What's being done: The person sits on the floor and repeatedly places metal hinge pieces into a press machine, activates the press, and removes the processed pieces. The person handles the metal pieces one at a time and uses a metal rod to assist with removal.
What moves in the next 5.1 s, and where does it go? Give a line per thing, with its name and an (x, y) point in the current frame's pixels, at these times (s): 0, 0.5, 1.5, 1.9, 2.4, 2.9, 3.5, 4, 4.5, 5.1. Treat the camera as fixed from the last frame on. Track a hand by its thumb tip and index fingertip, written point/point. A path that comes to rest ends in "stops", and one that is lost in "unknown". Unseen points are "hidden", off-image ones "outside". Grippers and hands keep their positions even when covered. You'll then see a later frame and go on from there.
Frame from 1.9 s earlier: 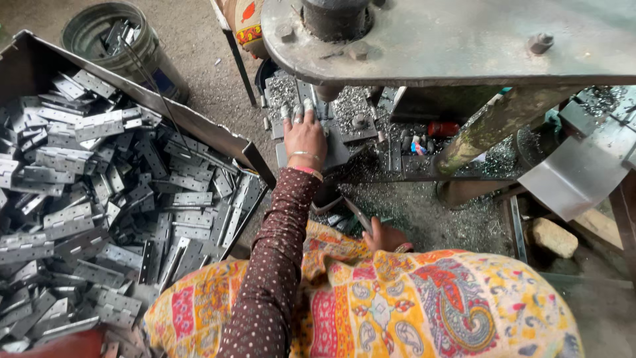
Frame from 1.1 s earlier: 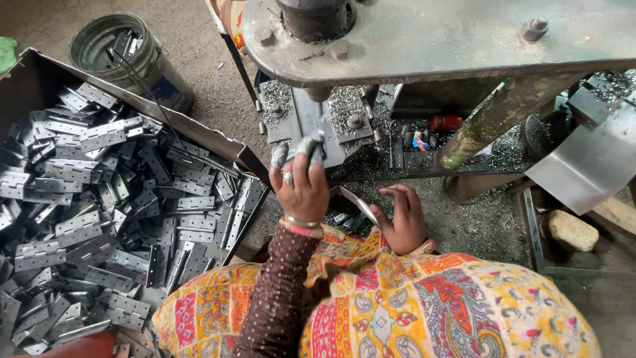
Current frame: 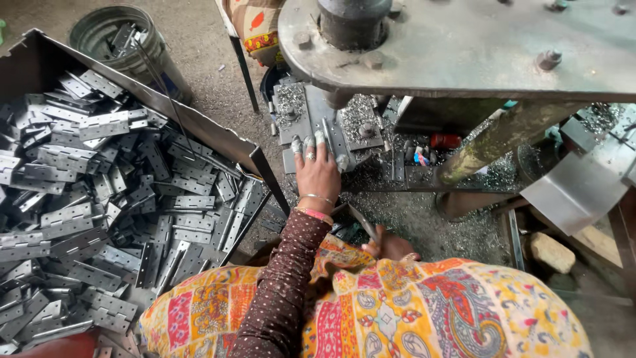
steel hinge with holes: (328, 137) (326, 129) (322, 104) (322, 104) (322, 104) (322, 104) (322, 104) (322, 104) (322, 104) hidden
steel hinge with holes: hidden hidden hidden hidden (128, 242) (237, 147) (333, 149) (329, 142) (326, 122) (325, 115)
metal press lever rod: (362, 221) (362, 224) (365, 219) (365, 203) (365, 206) (367, 214) (367, 213) (364, 228) (363, 219) (364, 225)
left hand: (333, 161)/(327, 146) (330, 155)/(327, 144) (338, 142)/(335, 139) (229, 187)/(223, 178) (155, 237)/(155, 236) (248, 151)/(233, 141) (337, 176)/(330, 161) (332, 170)/(328, 159) (331, 159)/(327, 154) (328, 155)/(327, 144)
right hand: (367, 235)/(381, 223) (367, 241)/(379, 227) (371, 239)/(380, 232) (377, 219)/(386, 207) (372, 217)/(381, 205) (372, 227)/(380, 214) (371, 228)/(381, 212) (370, 249)/(380, 233) (368, 238)/(381, 224) (367, 243)/(377, 226)

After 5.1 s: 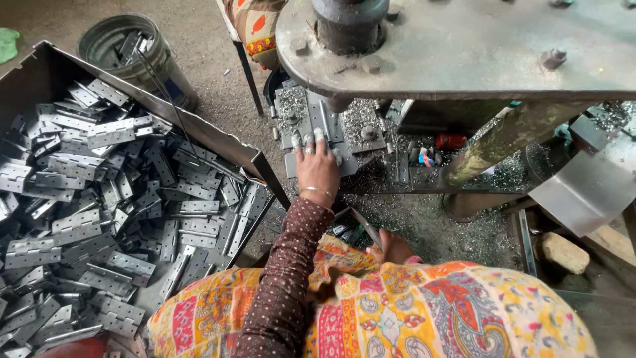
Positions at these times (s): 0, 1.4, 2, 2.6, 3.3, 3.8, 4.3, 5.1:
steel hinge with holes: (325, 119) (323, 142) (331, 140) (330, 131) (327, 117) (329, 117) (321, 107) (321, 107)
metal press lever rod: (367, 228) (368, 211) (366, 217) (365, 221) (369, 224) (372, 230) (376, 213) (373, 214)
left hand: (329, 159)/(328, 148) (328, 168)/(330, 155) (331, 168)/(329, 153) (334, 156)/(332, 150) (330, 151)/(329, 145) (335, 148)/(335, 141) (244, 193)/(232, 186) (247, 216)/(229, 205)
right hand: (370, 245)/(380, 228) (381, 216)/(393, 202) (370, 237)/(385, 218) (371, 242)/(387, 235) (372, 239)/(384, 226) (374, 245)/(388, 237) (381, 228)/(391, 220) (375, 229)/(385, 215)

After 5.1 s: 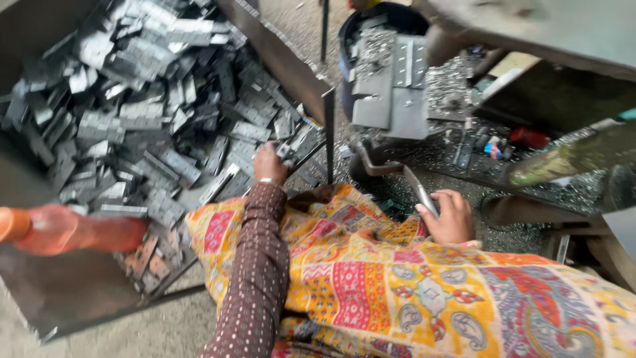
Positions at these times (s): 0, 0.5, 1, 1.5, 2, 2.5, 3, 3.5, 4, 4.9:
steel hinge with holes: (285, 152) (382, 96) (408, 102) (407, 95) (409, 88) (413, 69) (409, 66) (427, 126) (412, 106) (411, 99)
metal press lever rod: (420, 192) (411, 196) (407, 187) (405, 193) (405, 201) (407, 197) (402, 203) (428, 185) (429, 182) (407, 198)
left hand: (286, 160)/(272, 144) (366, 115)/(360, 94) (394, 132)/(392, 118) (395, 123)/(394, 107) (396, 121)/(394, 117) (399, 112)/(397, 103) (399, 98)/(395, 96) (401, 152)/(404, 134) (393, 130)/(402, 109) (400, 127)/(397, 116)
right hand: (418, 207)/(432, 197) (408, 217)/(425, 207) (405, 214)/(425, 204) (405, 220)/(422, 217) (403, 223)/(419, 221) (405, 218)/(422, 208) (401, 218)/(414, 214) (443, 190)/(466, 179) (443, 193)/(469, 182) (405, 219)/(421, 212)

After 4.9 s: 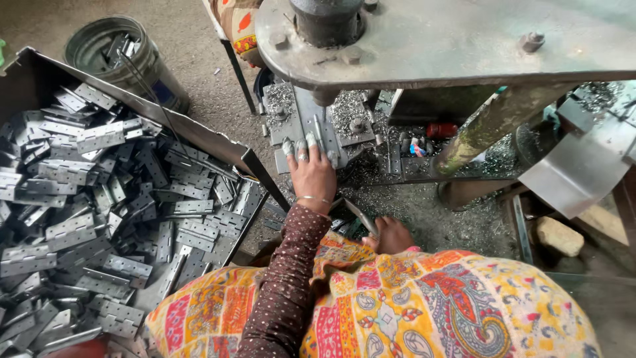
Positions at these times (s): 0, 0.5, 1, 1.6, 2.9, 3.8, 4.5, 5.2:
steel hinge with holes: (321, 136) (320, 138) (318, 128) (314, 118) (315, 105) stops
steel hinge with holes: hidden hidden hidden hidden hidden (210, 191) (311, 134) (295, 135)
metal press lever rod: (360, 216) (359, 217) (360, 221) (360, 221) (343, 201) (346, 204) (377, 200) (384, 164)
left hand: (325, 159)/(321, 150) (324, 161)/(318, 153) (327, 149)/(320, 140) (320, 146)/(316, 137) (196, 207)/(197, 185) (198, 212)/(199, 193) (290, 164)/(294, 143) (301, 174)/(287, 149)
right hand: (364, 235)/(377, 224) (363, 231)/(374, 220) (365, 235)/(377, 228) (366, 236)/(375, 224) (375, 210)/(380, 200) (370, 216)/(376, 206) (373, 220)/(378, 209) (378, 314)/(364, 292)

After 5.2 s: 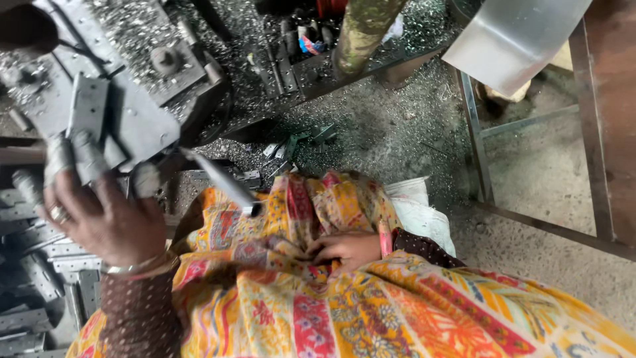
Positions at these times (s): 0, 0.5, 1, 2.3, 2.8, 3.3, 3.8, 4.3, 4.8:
steel hinge with holes: (91, 114) (89, 104) (66, 125) (133, 109) (149, 127) (176, 125) (176, 127) (168, 122) (147, 98)
metal press lever rod: (227, 184) (227, 184) (227, 184) (192, 202) (227, 193) (244, 179) (246, 181) (238, 184) (247, 172)
left hand: (145, 171)/(90, 146) (163, 183)/(89, 163) (178, 157)/(127, 137) (153, 134)/(114, 114) (127, 150)/(109, 129) (196, 164)/(179, 145) (205, 168)/(182, 144) (214, 165)/(193, 151) (172, 134)/(152, 106)
right hand: (331, 283)/(311, 263) (319, 286)/(303, 287) (313, 292)/(302, 292) (216, 193)/(211, 168) (259, 199)/(253, 178) (274, 203)/(274, 149) (277, 203)/(289, 173) (274, 209)/(286, 173) (281, 193)/(300, 172)

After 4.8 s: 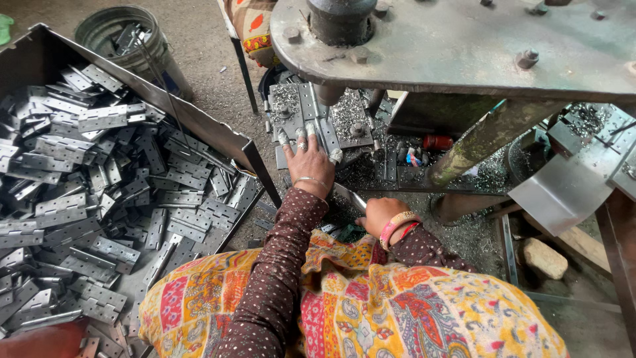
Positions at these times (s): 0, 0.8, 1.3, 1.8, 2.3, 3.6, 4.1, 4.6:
steel hinge with holes: (321, 137) (319, 130) (320, 123) (319, 106) (319, 109) (302, 146) (315, 151) (319, 138)
metal press lever rod: (351, 197) (353, 220) (358, 214) (362, 210) (363, 217) (356, 206) (354, 213) (352, 217)
left hand: (324, 158)/(317, 142) (321, 155)/(319, 143) (324, 151)/(322, 137) (324, 143)/(322, 138) (320, 147)/(322, 144) (296, 150)/(292, 144) (322, 173)/(300, 151) (323, 159)/(316, 145)
right hand: (359, 224)/(375, 217) (357, 235)/(368, 231) (365, 236)/(377, 229) (366, 233)/(380, 226) (368, 238)/(382, 232) (368, 211)/(387, 193) (357, 228)/(373, 207) (359, 238)/(371, 233)

